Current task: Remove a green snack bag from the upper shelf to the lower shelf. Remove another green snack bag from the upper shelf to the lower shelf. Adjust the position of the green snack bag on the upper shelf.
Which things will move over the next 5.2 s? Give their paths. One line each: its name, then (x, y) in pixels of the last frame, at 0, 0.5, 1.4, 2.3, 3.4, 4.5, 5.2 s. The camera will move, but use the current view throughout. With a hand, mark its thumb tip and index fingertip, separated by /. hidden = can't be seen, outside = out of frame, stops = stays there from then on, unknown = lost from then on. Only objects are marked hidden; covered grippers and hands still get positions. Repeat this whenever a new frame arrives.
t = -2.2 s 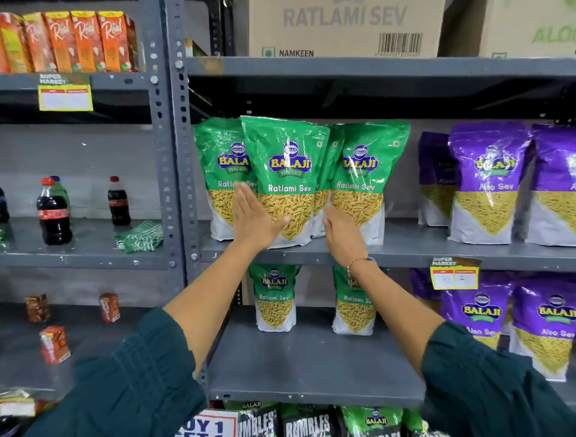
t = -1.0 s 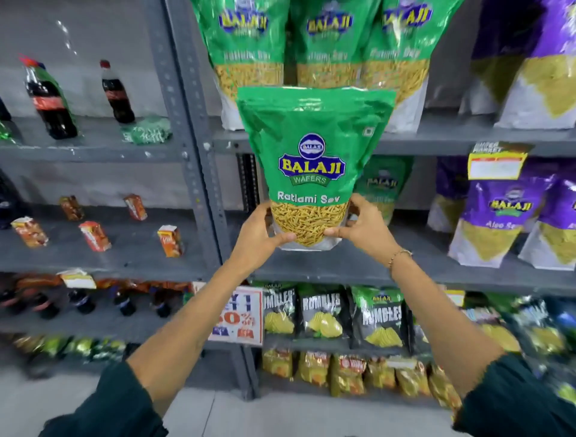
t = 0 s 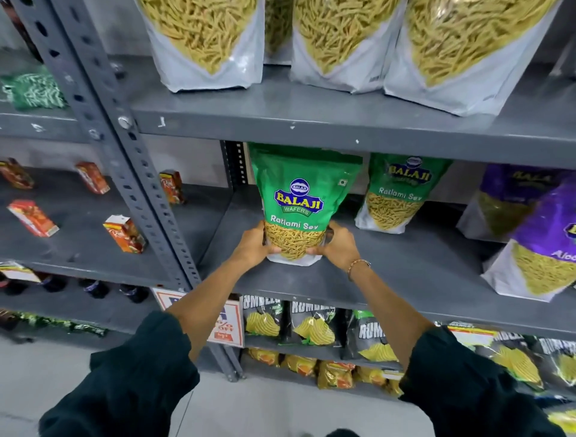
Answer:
green Balaji Ratlami Sev bag: (299, 205) (290, 205) (290, 216) stops
green Balaji Ratlami Sev bag: (464, 36) (464, 36) (464, 36) outside (388, 217) (380, 223) (380, 223)
green Balaji Ratlami Sev bag: (344, 27) (344, 27) (344, 27) (344, 27) (344, 27) (344, 27) outside
left hand: (279, 251)/(272, 227) (274, 249)/(262, 237) (386, 113)/(389, 100) (504, 24)/(463, 40) (360, 261)/(355, 234) (399, 201)/(382, 205) (336, 32)/(304, 41)
right hand: (305, 254)/(317, 229) (300, 253)/(312, 227) (441, 107)/(444, 105) outside (390, 272)/(398, 236) (414, 210)/(417, 204) (343, 51)/(383, 41)

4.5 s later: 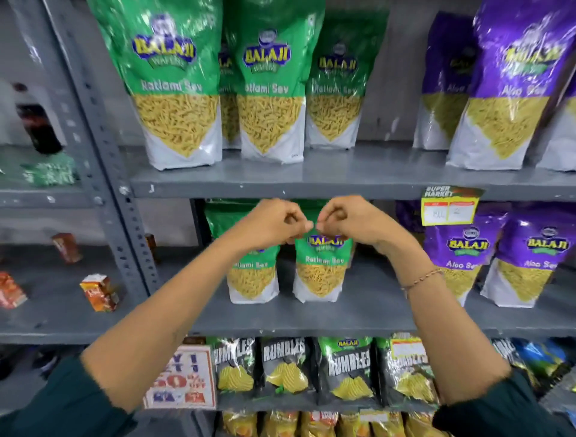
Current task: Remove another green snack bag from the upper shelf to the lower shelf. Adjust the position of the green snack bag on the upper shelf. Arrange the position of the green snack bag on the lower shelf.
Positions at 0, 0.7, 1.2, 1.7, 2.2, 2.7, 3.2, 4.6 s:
green Balaji Ratlami Sev bag: (270, 79) (272, 83) (335, 77) (351, 83) (345, 132) stops
green Balaji Ratlami Sev bag: (169, 77) (169, 77) (169, 77) (169, 77) (169, 77) (173, 80) (211, 76) (221, 135)
left hand: (312, 226)/(304, 231) (266, 133)/(249, 137) (329, 134)/(308, 126) (340, 142)/(327, 128) (314, 127)/(303, 114) (188, 137)/(134, 126) (212, 138)/(197, 131) (234, 282)/(221, 275)
right hand: (323, 231)/(320, 226) (271, 143)/(297, 136) (347, 142)/(351, 128) (360, 149)/(362, 134) (364, 113)/(367, 104) (196, 145)/(228, 123) (223, 140)/(234, 128) (279, 295)/(282, 289)

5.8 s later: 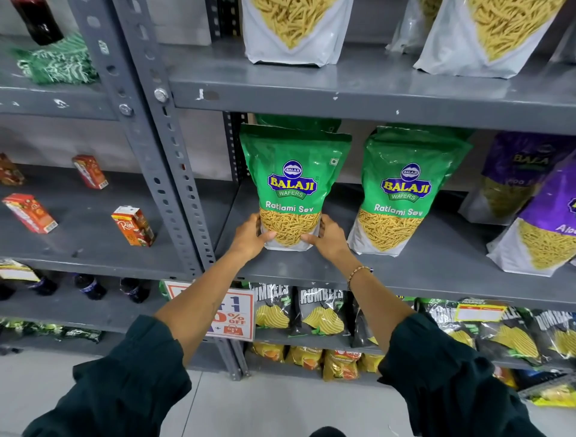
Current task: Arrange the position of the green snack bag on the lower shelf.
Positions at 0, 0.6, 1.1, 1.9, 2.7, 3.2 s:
green Balaji Ratlami Sev bag: (401, 195) (401, 195) (408, 195) (432, 200) stops
left hand: (276, 235)/(264, 218) (361, 246)/(341, 222) (376, 242)/(357, 227) (402, 244)/(382, 228) (274, 241)/(246, 230) (283, 238)/(266, 221)
right hand: (300, 238)/(312, 220) (407, 245)/(429, 239) (395, 244)/(404, 224) (422, 248)/(428, 229) (324, 249)/(334, 228) (309, 237)/(317, 222)

